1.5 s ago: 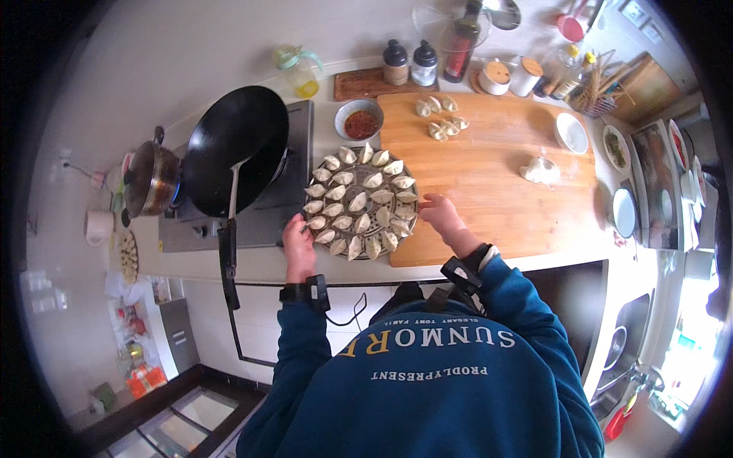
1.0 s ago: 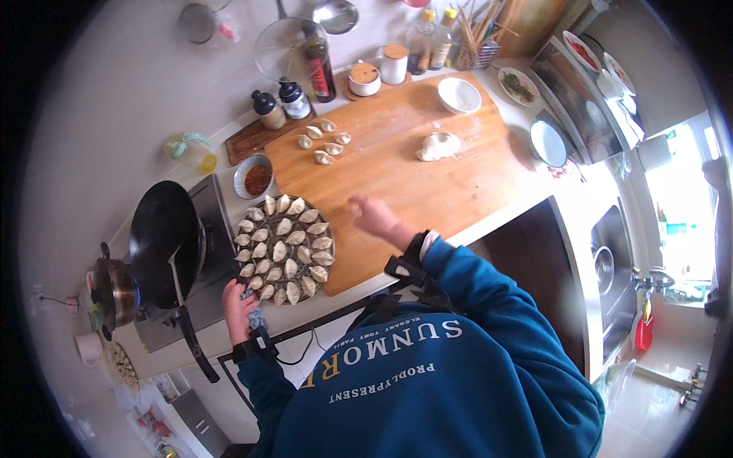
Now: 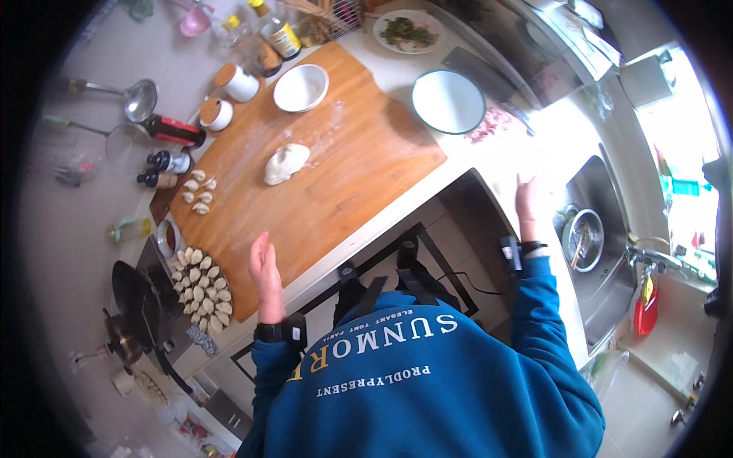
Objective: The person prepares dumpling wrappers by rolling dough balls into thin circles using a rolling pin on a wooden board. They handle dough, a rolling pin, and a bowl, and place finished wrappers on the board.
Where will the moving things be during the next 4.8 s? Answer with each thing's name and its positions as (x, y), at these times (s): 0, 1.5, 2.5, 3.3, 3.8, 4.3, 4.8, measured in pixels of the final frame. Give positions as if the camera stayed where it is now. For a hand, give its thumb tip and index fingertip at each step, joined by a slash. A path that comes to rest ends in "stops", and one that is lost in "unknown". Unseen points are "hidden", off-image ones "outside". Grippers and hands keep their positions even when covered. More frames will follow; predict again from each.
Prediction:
lump of dough: (286, 164) (292, 160) (302, 171) stops
green-rimmed white enamel bowl: (448, 102) (448, 102) (547, 201) (594, 238) (592, 246) (584, 240) (585, 236)
left hand: (269, 242)/(264, 230) (302, 141)/(291, 147) (542, 213)/(544, 218) (594, 247)/(593, 246) (597, 231)/(588, 240) (573, 230)/(567, 224) (579, 235)/(575, 237)
right hand: (512, 170)/(536, 158) (461, 116)/(460, 120) (593, 247)/(597, 241) (608, 262)/(614, 251) (607, 273)/(610, 260) (593, 266)/(596, 256) (596, 264)/(600, 254)

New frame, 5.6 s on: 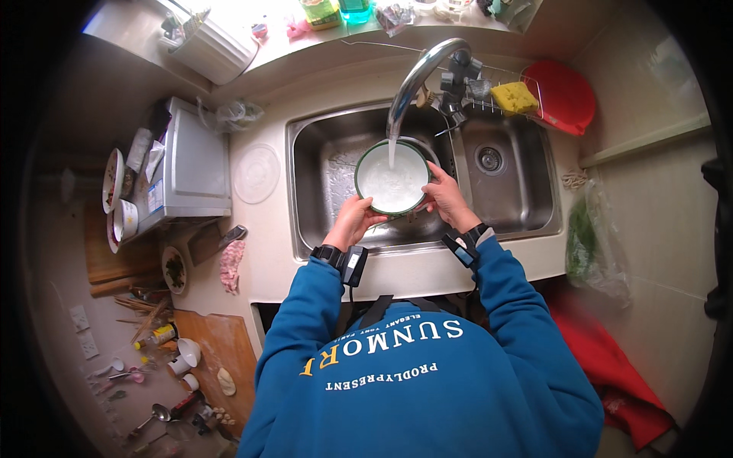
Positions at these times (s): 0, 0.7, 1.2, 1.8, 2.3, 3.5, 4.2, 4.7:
green-rimmed white enamel bowl: (392, 177) (386, 184) (390, 181) (386, 184) (304, 211) (251, 226) stops
pink dishcloth: (231, 266) (231, 266) (231, 266) (231, 266) (231, 266) (252, 266) (300, 337) (247, 279)
left hand: (370, 198)/(376, 195) (373, 210)/(376, 205) (378, 208)/(381, 197) (380, 209)/(382, 201) (310, 234)/(313, 226) (249, 268)/(253, 266) (285, 341)/(286, 334) (298, 398)/(296, 385)
right hand: (421, 189)/(422, 164) (429, 146)/(430, 145) (429, 146)/(431, 147) (427, 132)/(429, 134) (420, 184)/(414, 164) (290, 279)/(272, 267) (298, 330)/(283, 331) (235, 285)/(230, 280)

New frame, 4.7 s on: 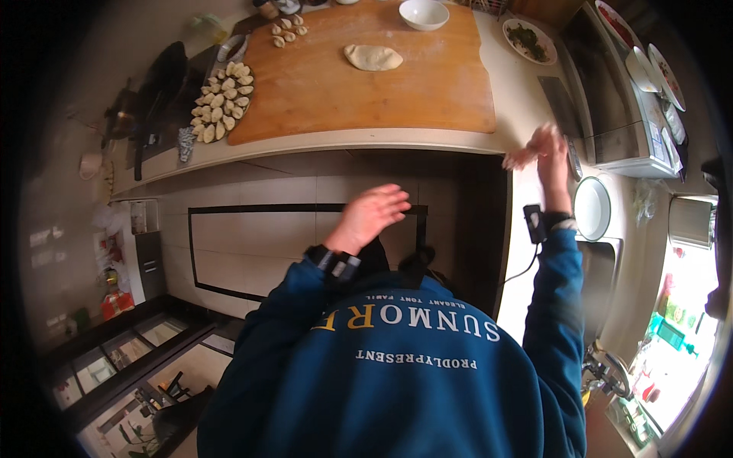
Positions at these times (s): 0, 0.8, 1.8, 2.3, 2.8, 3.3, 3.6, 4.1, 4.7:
lump of dough: (373, 57) (354, 71) (340, 82) (336, 71) (351, 61) (351, 63) (351, 84) (341, 77) (321, 92)
pink dishcloth: (527, 152) (543, 138) (543, 138) (543, 138) (543, 138) (543, 138) (543, 138) (543, 147) (540, 115)
left hand: (379, 192)/(394, 187) (324, 90)/(335, 89) (355, 101)/(344, 88) (344, 90)/(335, 82) (345, 82)/(343, 69) (356, 77)/(349, 69) (339, 98)/(336, 94) (331, 81)/(328, 78) (318, 97)/(315, 87)
right hand: (536, 147)/(540, 139) (357, 87)/(385, 75) (342, 82)/(342, 74) (339, 66)/(346, 67) (342, 52)/(347, 55) (351, 55)/(359, 55) (497, 109)/(505, 96) (541, 129)/(544, 130) (469, 76)/(471, 66)

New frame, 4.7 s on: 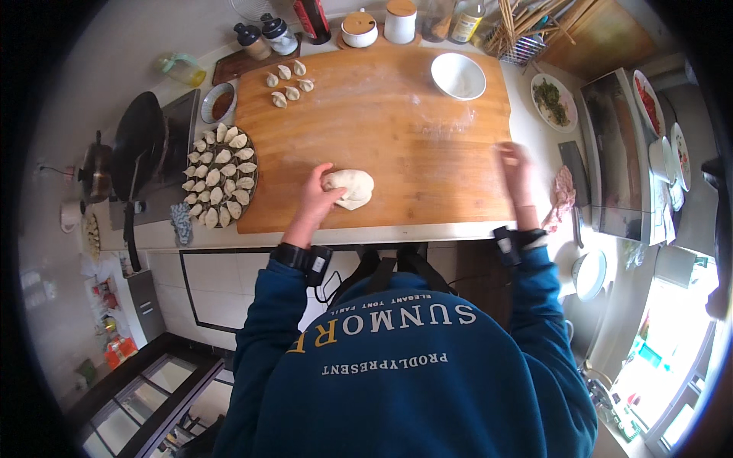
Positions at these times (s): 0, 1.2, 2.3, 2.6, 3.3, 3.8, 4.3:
lump of dough: (349, 188) (353, 150) (374, 177) (379, 157) hidden hidden hidden
left hand: (342, 186)/(334, 169) (361, 162)/(347, 151) (381, 180)/(370, 161) (377, 160)/(376, 154) (392, 181)/(383, 155) (393, 180)/(388, 150) (392, 168)/(388, 150)
right hand: (501, 159)/(502, 148) (352, 131)/(358, 134) (367, 145)/(371, 149) (375, 125)/(373, 134) (373, 145)/(377, 145) (389, 144)/(390, 144) (388, 141)/(390, 146)

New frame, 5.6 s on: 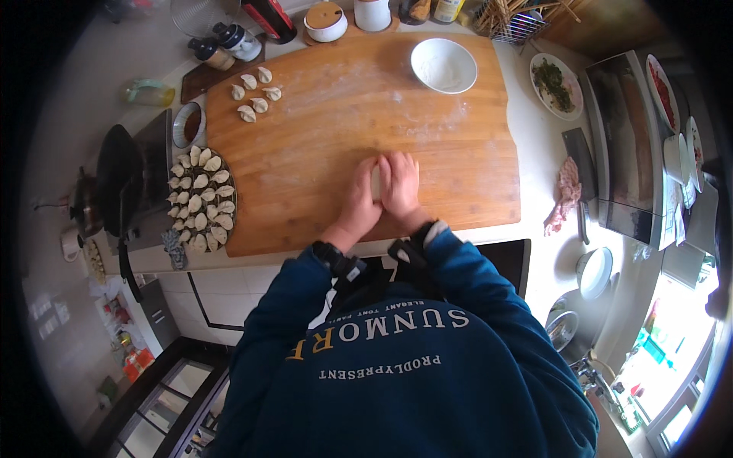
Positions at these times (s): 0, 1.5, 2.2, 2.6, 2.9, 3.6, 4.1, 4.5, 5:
lump of dough: (377, 182) hidden (398, 161) (379, 188) (381, 195) (387, 194) (392, 193) (387, 188) (382, 182)
left hand: (385, 185)/(377, 153) (390, 193)/(391, 164) (400, 177)/(389, 145) (371, 190)/(358, 162) (387, 198)/(381, 168) (388, 203)/(384, 173) (399, 201)/(391, 167) (376, 202)/(363, 169) (387, 193)/(378, 159)
right hand: (382, 149)/(384, 149) (383, 158)/(382, 156) (407, 148)/(403, 150) (368, 155)/(371, 158) (383, 159)/(384, 159) (377, 162)/(377, 162) (397, 156)/(398, 158) (368, 156)/(369, 158) (389, 155)/(390, 156)

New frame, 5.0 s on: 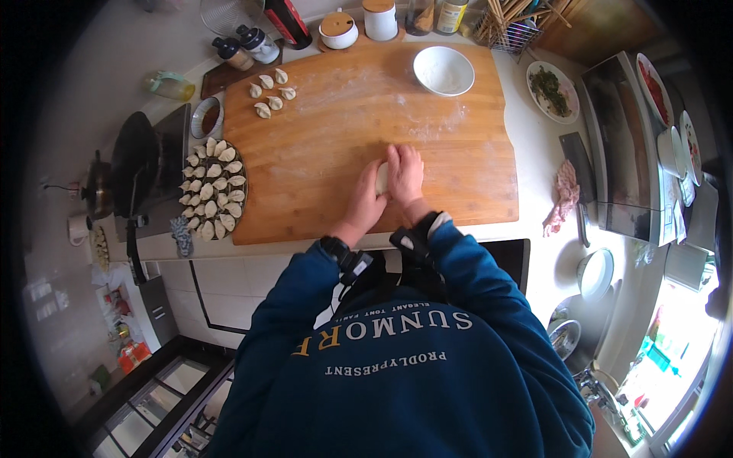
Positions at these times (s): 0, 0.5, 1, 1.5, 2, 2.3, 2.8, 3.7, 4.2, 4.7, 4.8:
lump of dough: (385, 177) (398, 165) (310, 158) (322, 150) (333, 142) (340, 138) (378, 102) (349, 113) hidden hidden hidden
left hand: (390, 188)/(381, 156) (399, 170)/(391, 148) (282, 192)/(273, 182) (284, 201)/(273, 190) (283, 202)/(275, 190) (281, 198)/(274, 190) (309, 181)/(293, 167) (304, 183)/(288, 166) (300, 181)/(286, 166) (392, 88)/(391, 93) (410, 79)/(410, 93)
right hand: (392, 152)/(394, 154) (400, 153)/(398, 150) (296, 170)/(298, 160) (285, 155)/(290, 131) (281, 157)/(282, 139) (338, 147)/(341, 125) (372, 112)/(373, 88) (340, 126)/(343, 108) (375, 134)/(386, 112) (400, 144)/(405, 120) (404, 157)/(411, 131)

